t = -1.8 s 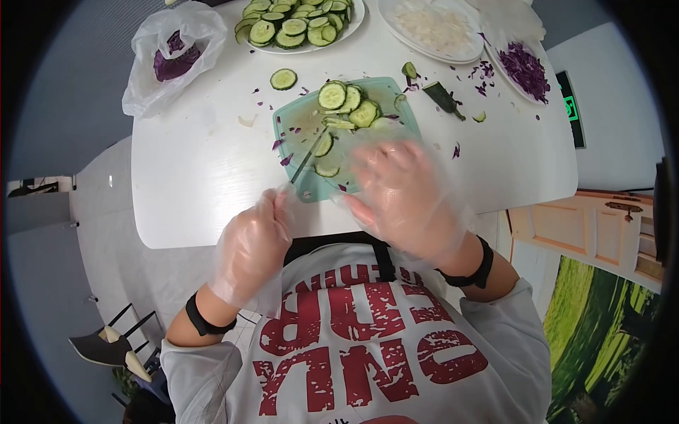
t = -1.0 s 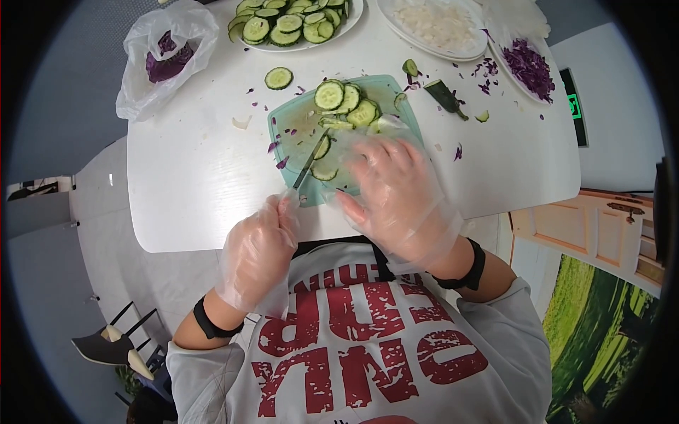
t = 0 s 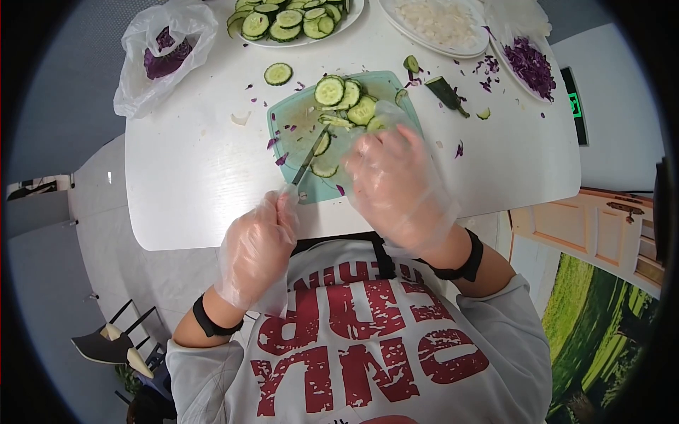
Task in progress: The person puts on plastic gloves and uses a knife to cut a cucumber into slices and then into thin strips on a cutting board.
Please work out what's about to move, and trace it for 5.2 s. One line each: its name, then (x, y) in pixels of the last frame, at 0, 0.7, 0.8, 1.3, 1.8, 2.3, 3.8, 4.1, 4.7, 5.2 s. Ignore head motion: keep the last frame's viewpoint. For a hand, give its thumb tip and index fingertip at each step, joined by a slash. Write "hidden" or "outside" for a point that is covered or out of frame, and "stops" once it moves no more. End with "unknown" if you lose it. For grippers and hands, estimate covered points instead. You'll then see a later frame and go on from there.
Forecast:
left hand: (282, 199)/(279, 213) (283, 210)/(277, 219) (285, 210)/(277, 219) (292, 211)/(281, 225) (292, 204)/(281, 216) (283, 199)/(271, 216) (291, 200)/(279, 213) (291, 192)/(278, 207) (296, 198)/(286, 215) (300, 194)/(286, 210)
right hand: (361, 181)/(349, 162) (335, 187)/(330, 146) (337, 188)/(331, 146) (337, 187)/(331, 149) (333, 186)/(330, 147) (336, 192)/(340, 150) (334, 192)/(337, 148) (336, 194)/(342, 148) (342, 197)/(347, 149) (341, 198)/(347, 151)

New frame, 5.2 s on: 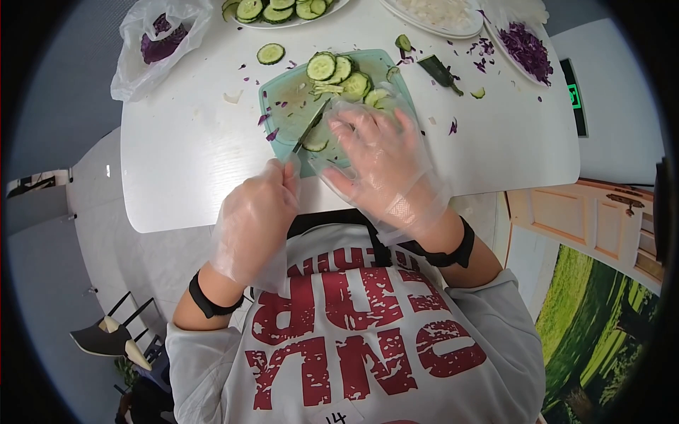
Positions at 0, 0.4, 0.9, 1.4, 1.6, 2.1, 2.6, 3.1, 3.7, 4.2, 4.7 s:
small knife with teal handle: (300, 142) (297, 133) (265, 153) (257, 157) (248, 162) (251, 173) (257, 166) (245, 164) (233, 173) (234, 175) (249, 169)
round cucumber slice: (321, 67) (321, 67) (321, 67) (321, 67) (321, 67) (321, 67) (321, 67) (320, 65) (308, 91) (294, 163) (289, 169)
round cucumber slice: (342, 70) (342, 70) (342, 70) (342, 70) (342, 70) (342, 70) hidden hidden (333, 46) (341, 48) (341, 48)
bunch of thin cucumber strips: (328, 88) (328, 88) (326, 97) (324, 109) stops
left hand: (289, 168)/(276, 185) (286, 148)/(274, 169) (260, 168)/(252, 170) (250, 182)/(239, 173) (239, 182)/(229, 185) (240, 194)/(231, 196) (248, 193)/(237, 196) (238, 181)/(239, 194) (223, 196)/(223, 204) (226, 194)/(229, 206) (240, 188)/(241, 207)
right hand: (331, 172)/(337, 124) (331, 168)/(342, 118) (324, 163)/(323, 110) (331, 146)/(338, 89) (345, 161)/(348, 104) (386, 123)/(397, 75) (355, 62)/(363, 63) (353, 59)/(359, 54) (327, 82)/(335, 73) (303, 136)/(310, 127) (335, 167)/(321, 140)

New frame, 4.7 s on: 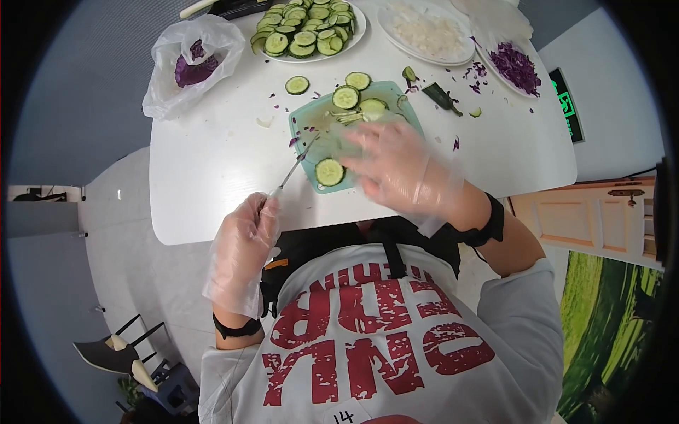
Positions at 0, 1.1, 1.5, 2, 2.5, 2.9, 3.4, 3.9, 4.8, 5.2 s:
small knife with teal handle: (283, 183) (287, 186) (285, 185) (286, 182) (286, 178) (286, 180) (298, 175) (311, 177) (316, 171) (315, 172)
round cucumber slice: (330, 172) (330, 172) (330, 172) (330, 172) (330, 172) (328, 176) (344, 156) stops
bunch of thin cucumber strips: (349, 118) hidden hidden hidden (361, 104) (361, 106) (356, 111) stops
left hand: (275, 199)/(274, 218) (279, 200)/(275, 220) (275, 203)/(274, 218) (275, 201)/(274, 216) (277, 198)/(276, 212) (275, 199)/(274, 213) (285, 199)/(286, 215) (297, 196)/(288, 211) (302, 194)/(290, 203) (304, 194)/(290, 208)
right hand: (358, 182)/(346, 158) (358, 186)/(349, 155) (343, 188)/(332, 153) (349, 178)/(340, 139) (338, 190)/(329, 155) (337, 185)/(332, 157) (355, 177)/(357, 148) (359, 205)/(355, 160) (354, 201)/(348, 162) (351, 198)/(348, 164)

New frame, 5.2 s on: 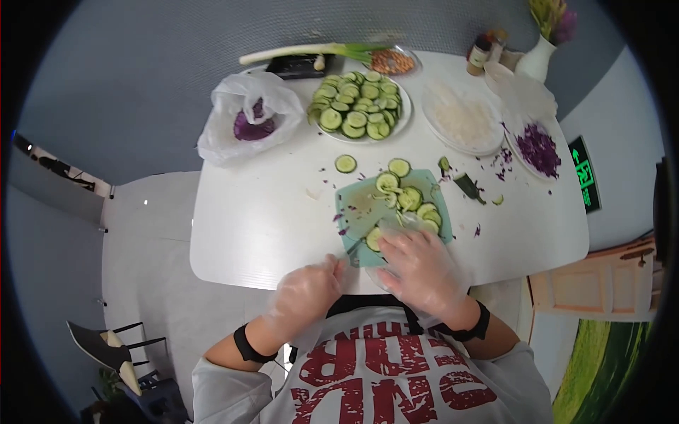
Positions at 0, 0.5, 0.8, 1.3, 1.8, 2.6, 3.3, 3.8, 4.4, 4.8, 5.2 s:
small knife with teal handle: (353, 247) (348, 253) (354, 248) (346, 233) (349, 244) (352, 246) (352, 245) (356, 247) (350, 241) (353, 247) (356, 248)

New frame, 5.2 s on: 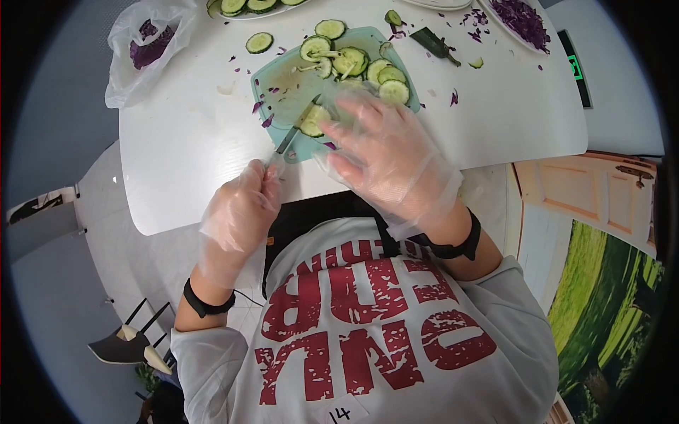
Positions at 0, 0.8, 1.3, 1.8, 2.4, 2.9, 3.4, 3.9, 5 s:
small knife with teal handle: (287, 140) (286, 147) (290, 139) (277, 155) (286, 137) (274, 155) (260, 140) (285, 145) (272, 157)
left hand: (272, 171)/(260, 184) (271, 176)/(260, 186) (274, 169)/(263, 174) (263, 182)/(253, 188) (272, 167)/(259, 176) (264, 179)/(249, 193) (248, 166)/(236, 183) (268, 176)/(260, 184) (256, 181)/(246, 191)

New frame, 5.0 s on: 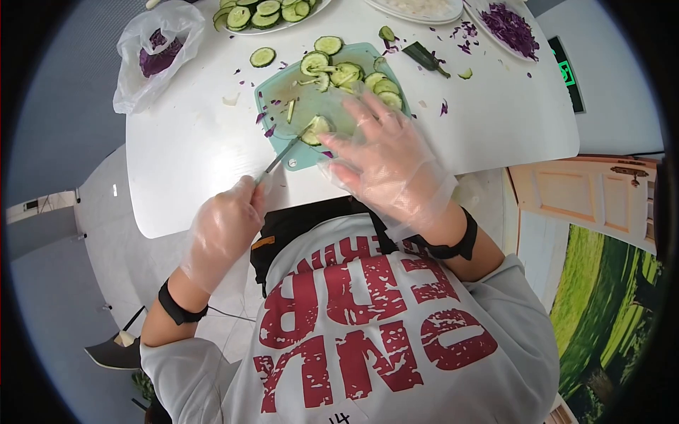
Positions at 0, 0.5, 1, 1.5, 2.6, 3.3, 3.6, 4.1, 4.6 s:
small knife with teal handle: (274, 164) (263, 155) (288, 154) hidden (287, 158) (290, 150) (284, 146) (292, 155) (293, 154)
right hand: (338, 168)/(326, 139) (338, 168)/(326, 138) (341, 168)/(328, 140) (344, 162)/(349, 150) (336, 170)/(324, 141) stops

